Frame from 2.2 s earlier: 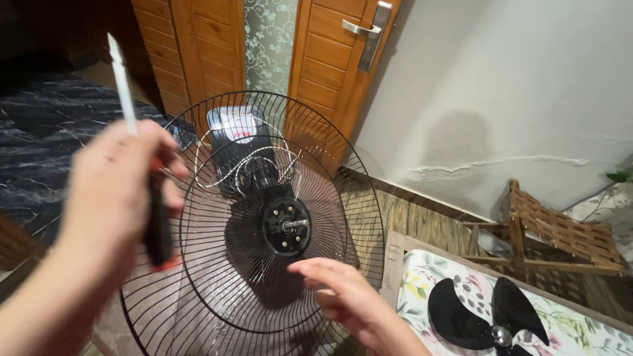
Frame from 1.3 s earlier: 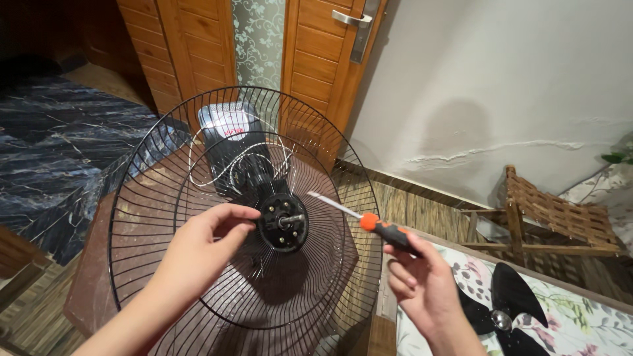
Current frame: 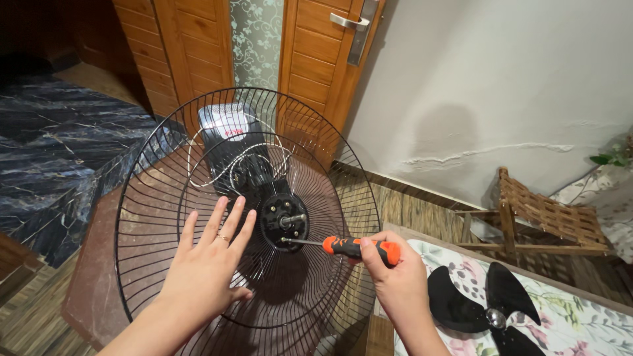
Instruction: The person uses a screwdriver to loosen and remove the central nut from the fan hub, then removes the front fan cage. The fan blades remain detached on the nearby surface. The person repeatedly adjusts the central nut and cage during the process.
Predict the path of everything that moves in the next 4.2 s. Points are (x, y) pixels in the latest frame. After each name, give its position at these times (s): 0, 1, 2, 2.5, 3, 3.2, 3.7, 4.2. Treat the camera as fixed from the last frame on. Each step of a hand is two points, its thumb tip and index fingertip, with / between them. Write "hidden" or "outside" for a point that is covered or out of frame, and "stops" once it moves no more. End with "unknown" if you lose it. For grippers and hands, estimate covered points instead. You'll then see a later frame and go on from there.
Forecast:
orange and black screwdriver: (338, 246) (323, 247) (347, 226) (340, 201) (334, 200) (331, 197) (327, 191) (322, 191)
left hand: (248, 300)/(253, 208) (236, 301)/(249, 210) stops
right hand: (363, 242)/(363, 252) (341, 232)/(350, 231) (381, 204)/(376, 213) (376, 178)/(366, 201) (367, 173)/(358, 192) (359, 174)/(357, 192) (341, 177)/(362, 173) (338, 190)/(342, 183)

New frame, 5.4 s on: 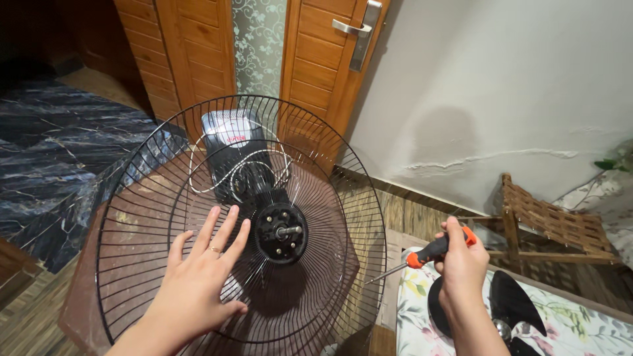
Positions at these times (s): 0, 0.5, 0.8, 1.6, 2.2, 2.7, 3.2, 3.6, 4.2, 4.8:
orange and black screwdriver: (420, 258) (407, 258) (403, 258) (372, 263) (399, 262) (370, 259) (302, 286) (359, 269) outside outside
black wire fan cage: (254, 233) (255, 231) (255, 230) (257, 227) (247, 225) (246, 225) (246, 229) (253, 228) (264, 224) (261, 224)
left hand: (243, 311)/(248, 219) (247, 311)/(251, 219) (248, 309)/(250, 220) (249, 307)/(248, 214) (238, 309)/(226, 227) (237, 305)/(218, 228) (243, 282)/(216, 221) (252, 281)/(228, 217) (267, 278)/(233, 214) (264, 279)/(228, 214)
right hand: (453, 220)/(445, 228) (432, 218)/(425, 228) (431, 217)/(425, 231) (413, 245)/(401, 255) (439, 245)/(429, 256) (419, 230)/(404, 242) (341, 235)/(328, 250) (404, 242)/(391, 256) outside outside

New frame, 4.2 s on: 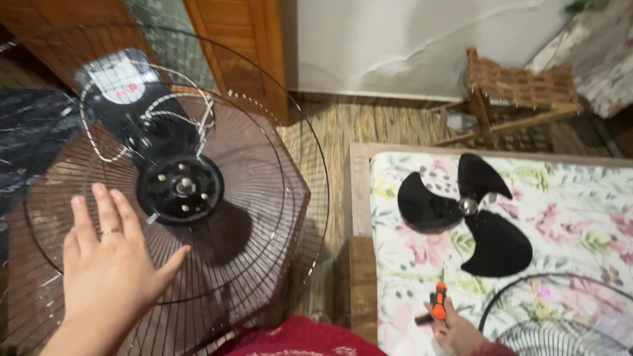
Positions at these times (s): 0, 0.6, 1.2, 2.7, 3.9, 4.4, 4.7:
orange and black screwdriver: (440, 296) (398, 276) (398, 276) (398, 276) hidden hidden hidden
black wire fan cage: (158, 190) (158, 191) (145, 188) (144, 200) (134, 206) (130, 214) (128, 213)
left hand: (184, 246)/(111, 190) (183, 248)/(107, 191) (181, 244)/(98, 187) (194, 244)/(125, 178) (190, 240)/(120, 157) stops
right hand: (444, 288)/(425, 300) (439, 277)/(441, 258) (377, 282)/(363, 254) (380, 244)/(374, 241) (194, 187)/(195, 180) (187, 191)/(186, 182) (185, 189)/(184, 183)

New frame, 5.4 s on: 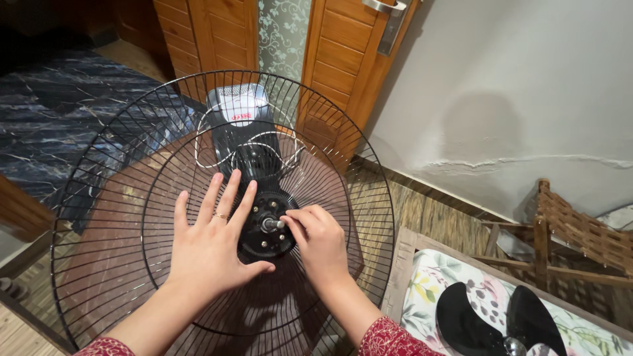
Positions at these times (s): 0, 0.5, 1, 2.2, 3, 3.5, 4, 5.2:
brown-handled screwdriver: hidden hidden hidden hidden hidden hidden outside (431, 288)
black wire fan cage: (239, 224) (241, 225) hidden (239, 225) (233, 220) (239, 214) (252, 215) (234, 216)
right hand: (286, 220)/(290, 214) (291, 220)/(295, 207) (288, 221)/(289, 215) (289, 223)/(292, 218) (320, 246)/(324, 233) (403, 311)/(405, 302) outside (434, 297)/(429, 287)

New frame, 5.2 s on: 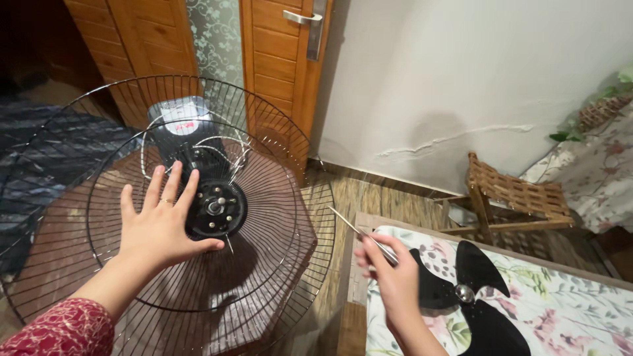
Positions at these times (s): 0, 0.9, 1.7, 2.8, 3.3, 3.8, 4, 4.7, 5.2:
brown-handled screwdriver: (364, 237) (281, 213) (279, 213) (257, 192) (265, 184) (262, 192) (257, 192) stops
right hand: (370, 246)/(368, 241) (293, 215)/(291, 214) (290, 213)/(289, 213) (260, 191)/(267, 196) (267, 173)/(276, 183) (270, 203)/(269, 190) (266, 202)/(266, 190) stops

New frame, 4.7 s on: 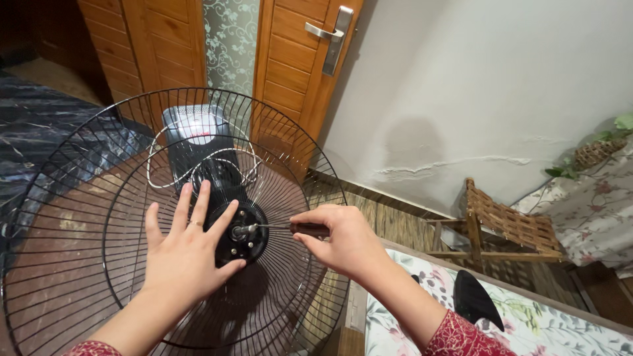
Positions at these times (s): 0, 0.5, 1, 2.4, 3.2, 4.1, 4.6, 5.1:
brown-handled screwdriver: (293, 227) (296, 226) (296, 218) (299, 231) (298, 230) (308, 221) (307, 229) (305, 232)
left hand: (240, 264)/(234, 200) (262, 232)/(257, 221) (258, 232)/(256, 223) stops
right hand: (298, 237)/(293, 221) (299, 235)/(296, 219) (297, 227)/(298, 212) (300, 238)/(301, 226) (301, 240)/(297, 225) (310, 206)/(308, 222) (320, 212)/(327, 216) (312, 244)/(318, 225)

